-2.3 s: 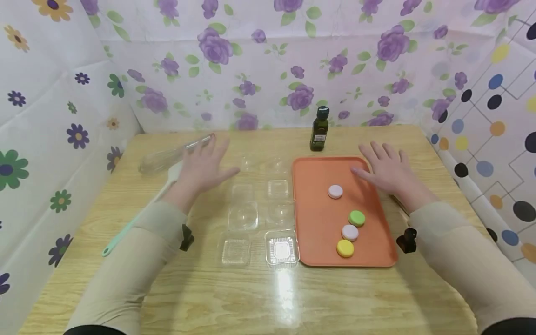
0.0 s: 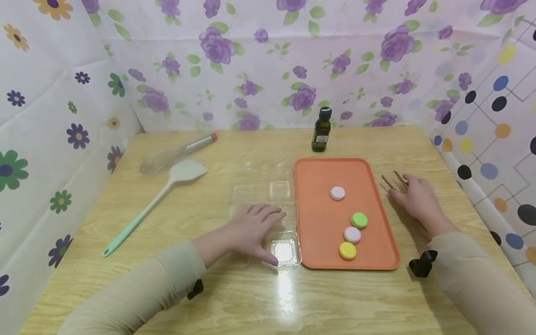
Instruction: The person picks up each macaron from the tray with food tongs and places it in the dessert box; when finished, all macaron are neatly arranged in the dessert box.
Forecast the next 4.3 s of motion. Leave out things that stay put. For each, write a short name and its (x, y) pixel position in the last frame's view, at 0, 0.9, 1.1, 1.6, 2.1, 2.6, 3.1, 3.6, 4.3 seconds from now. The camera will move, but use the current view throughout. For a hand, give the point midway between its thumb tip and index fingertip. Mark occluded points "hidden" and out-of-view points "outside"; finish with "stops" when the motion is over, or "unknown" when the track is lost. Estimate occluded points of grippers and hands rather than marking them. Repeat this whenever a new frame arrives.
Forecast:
metal food tongs: (424, 215) (419, 213) (421, 216) (423, 223) (421, 221) (390, 216) (361, 228) (348, 235) (347, 234)
green macaron: (359, 220) (359, 220) (359, 220) (359, 220) (357, 215) (329, 214) (301, 235) (289, 246) (286, 247)
left hand: (279, 235) (278, 249) (278, 250) (279, 245) (276, 245) stops
right hand: (389, 182) (367, 201) (367, 209) (366, 220) (362, 217) (336, 215) (311, 235) (298, 245) (295, 245)

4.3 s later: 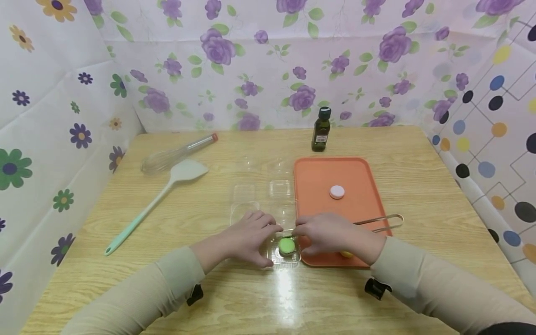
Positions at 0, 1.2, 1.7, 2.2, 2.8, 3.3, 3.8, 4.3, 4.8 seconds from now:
metal food tongs: (347, 231) (374, 227) (400, 229) (414, 231) (420, 233) (410, 216) (377, 196) (352, 186) (337, 183)
pale pink macaron: (352, 232) (352, 232) (352, 232) (352, 232) (352, 226) (344, 207) (318, 189) (297, 179) (283, 181)
left hand: (274, 244) (276, 228) (270, 194) (270, 177) unknown
right hand: (296, 243) (320, 231) (342, 228) (355, 229) (360, 230) (351, 212) (325, 192) (303, 183) (291, 184)

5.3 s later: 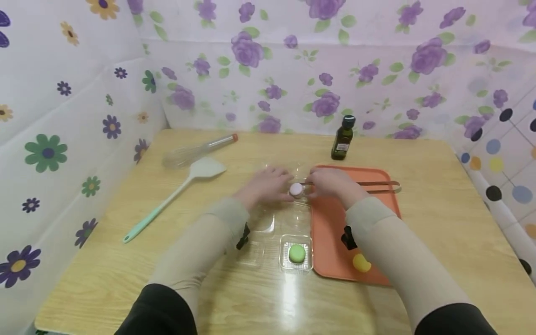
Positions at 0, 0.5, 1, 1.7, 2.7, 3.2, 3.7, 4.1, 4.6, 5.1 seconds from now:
metal food tongs: (349, 188) (352, 188) (365, 190) (407, 205) (416, 216) (410, 212) (381, 194) (341, 185) (318, 183) (313, 183)
pale pink macaron: (356, 202) (356, 202) (356, 202) (356, 202) (354, 202) (351, 197) (325, 181) (288, 179) (266, 183) (264, 188)
left hand: (290, 187) (291, 186) (292, 186) (275, 182) (254, 186) stops
right hand: (302, 192) (305, 192) (315, 188) (351, 197) (357, 205) (354, 201) (328, 187) (294, 183) (273, 186) (270, 191)

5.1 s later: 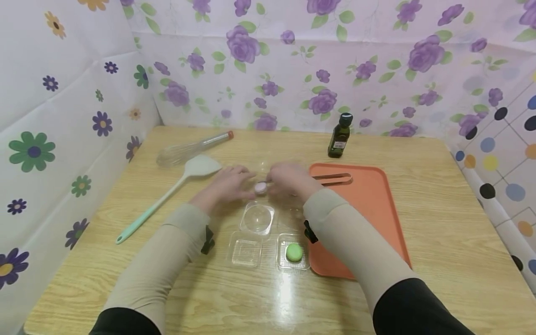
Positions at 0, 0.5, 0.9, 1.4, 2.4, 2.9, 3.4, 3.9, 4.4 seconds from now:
metal food tongs: (310, 181) (309, 183) (313, 184) (339, 191) (399, 219) (429, 241) (436, 255) (424, 248) (374, 228)
yellow macaron: (359, 261) (359, 261) (359, 261) (359, 261) (359, 261) (359, 261) (359, 260) (349, 246) (308, 233)
left hand: (254, 184) (255, 184) (256, 183) (254, 183) (243, 228) (240, 245) stops
right hand: (267, 189) (269, 191) (269, 188) (292, 191) (343, 217) (367, 244) (372, 260) (361, 248) (321, 233)

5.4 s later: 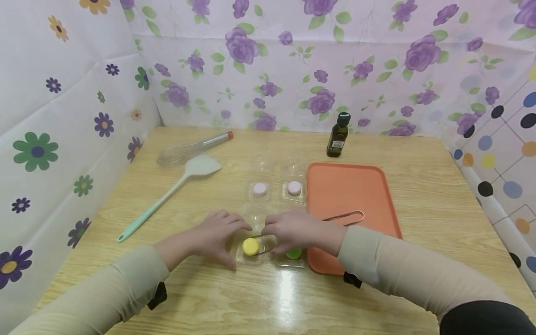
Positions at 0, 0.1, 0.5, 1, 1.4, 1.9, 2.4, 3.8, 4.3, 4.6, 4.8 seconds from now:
metal food tongs: (311, 229) (311, 229) (312, 229) (311, 229) (310, 230) (331, 227) (395, 217) (437, 229) (441, 234) stops
left hand: (242, 246) (242, 246) (243, 247) (245, 248) (245, 247) (245, 247) (246, 247) (278, 207) stops
right hand: (266, 242) (266, 243) (269, 245) (268, 245) (268, 243) (281, 235) (342, 206) (405, 197) (321, 204) (305, 211) (303, 211)

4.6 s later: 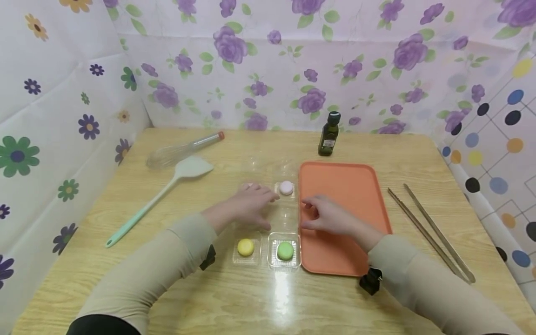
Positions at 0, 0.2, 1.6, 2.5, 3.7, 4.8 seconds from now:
clear plastic dessert box lid: (285, 217) (285, 217) (286, 206) (284, 204) (286, 225) (285, 247)
left hand: (272, 212) (272, 211) (278, 202) (277, 202) (278, 223) (274, 245)
right hand: (297, 211) (295, 211) (291, 206) (290, 195) (295, 223) (289, 246)

